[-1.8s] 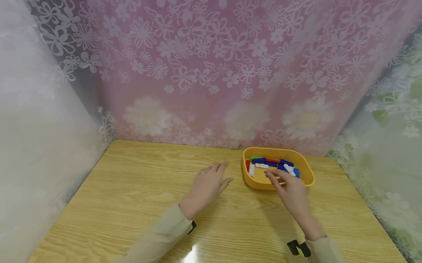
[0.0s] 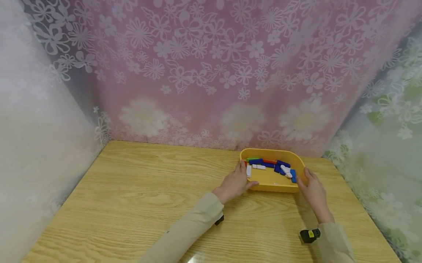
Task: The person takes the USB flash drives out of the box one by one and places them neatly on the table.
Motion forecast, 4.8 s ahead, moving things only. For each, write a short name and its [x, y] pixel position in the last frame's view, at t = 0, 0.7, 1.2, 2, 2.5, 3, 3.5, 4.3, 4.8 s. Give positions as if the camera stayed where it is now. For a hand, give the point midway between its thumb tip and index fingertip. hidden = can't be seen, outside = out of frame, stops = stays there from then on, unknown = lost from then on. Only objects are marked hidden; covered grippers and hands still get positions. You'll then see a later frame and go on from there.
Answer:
yellow plastic box: [272, 171] [268, 171] [263, 171] [255, 171] [250, 171] [245, 171] [239, 171] [230, 170] [226, 170]
left hand: [255, 171] [248, 171] [244, 171] [235, 170] [229, 170] [222, 168] [216, 168] [207, 167] [203, 167]
right hand: [305, 172] [299, 173] [294, 173] [286, 172] [280, 173] [275, 173] [269, 172] [261, 171] [257, 171]

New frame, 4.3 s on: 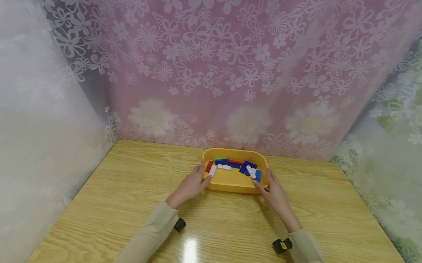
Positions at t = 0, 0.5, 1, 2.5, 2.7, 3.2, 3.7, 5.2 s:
yellow plastic box: [235, 171] [231, 170] [229, 171] [226, 177] stops
left hand: [212, 168] [208, 167] [205, 168] [200, 173] [199, 174] [199, 174] [199, 174] [217, 163]
right hand: [265, 173] [261, 173] [260, 174] [256, 182] [255, 183] [252, 181] [239, 192] [240, 197]

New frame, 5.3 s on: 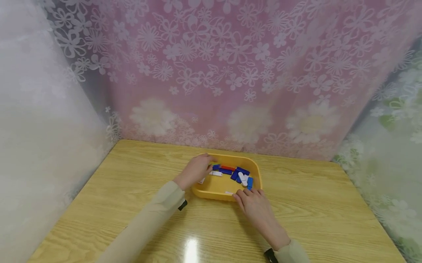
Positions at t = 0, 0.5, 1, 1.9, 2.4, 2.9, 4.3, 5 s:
white USB drive with seam: [216, 173] [218, 174] [216, 178] [187, 174] [176, 203] [175, 209] [171, 214] [171, 214]
left hand: [220, 164] [221, 175] [221, 178] [196, 169] [184, 196] [184, 204] [209, 169] [210, 173]

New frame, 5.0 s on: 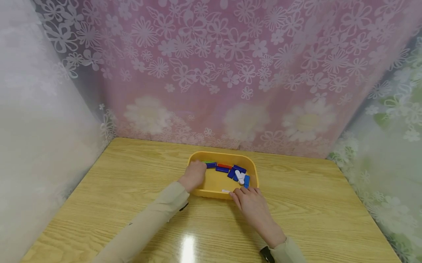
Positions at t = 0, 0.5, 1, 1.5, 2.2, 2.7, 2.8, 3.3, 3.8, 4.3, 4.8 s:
white USB drive: [204, 179] [208, 181] [210, 173] [192, 171] [181, 200] [180, 203] [179, 206] [174, 214] stops
red USB drive: [195, 170] [195, 170] [195, 170] [195, 170] [195, 170] [195, 170] [195, 170] [195, 170] [195, 170] [198, 176] [201, 180]
left hand: [207, 172] [213, 179] [218, 170] [201, 167] [189, 194] [189, 201] [187, 204] [185, 205] [188, 183] [207, 163] [206, 172]

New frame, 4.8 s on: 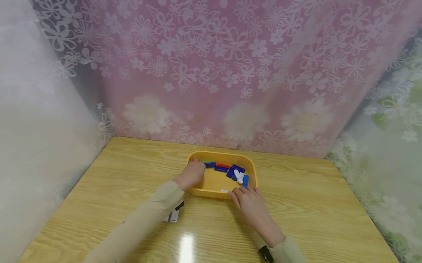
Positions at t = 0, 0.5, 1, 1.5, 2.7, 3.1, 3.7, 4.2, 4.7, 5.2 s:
red USB drive: [200, 180] [202, 184] [207, 181] [208, 171] [187, 209] [188, 208] [183, 215] stops
left hand: [205, 171] [210, 179] [213, 183] [218, 167] [196, 202] [196, 205] [192, 212] [198, 191] [213, 168] [218, 166]

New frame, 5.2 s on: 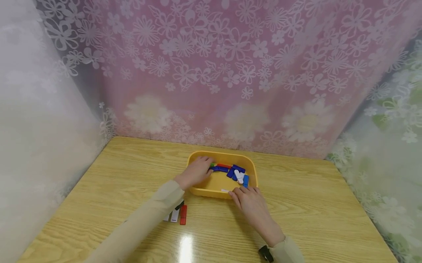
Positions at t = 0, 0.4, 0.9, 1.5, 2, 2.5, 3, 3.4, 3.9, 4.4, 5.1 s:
green USB drive: [213, 164] [211, 168] [210, 174] [212, 172] [203, 178] [192, 208] [191, 213] stops
dark blue USB drive: [215, 169] [214, 176] [216, 178] [219, 185] stops
left hand: [219, 166] [217, 173] [219, 180] [220, 172] [213, 174] [202, 202] [202, 209] [200, 210] [194, 214] [200, 215] [212, 184]

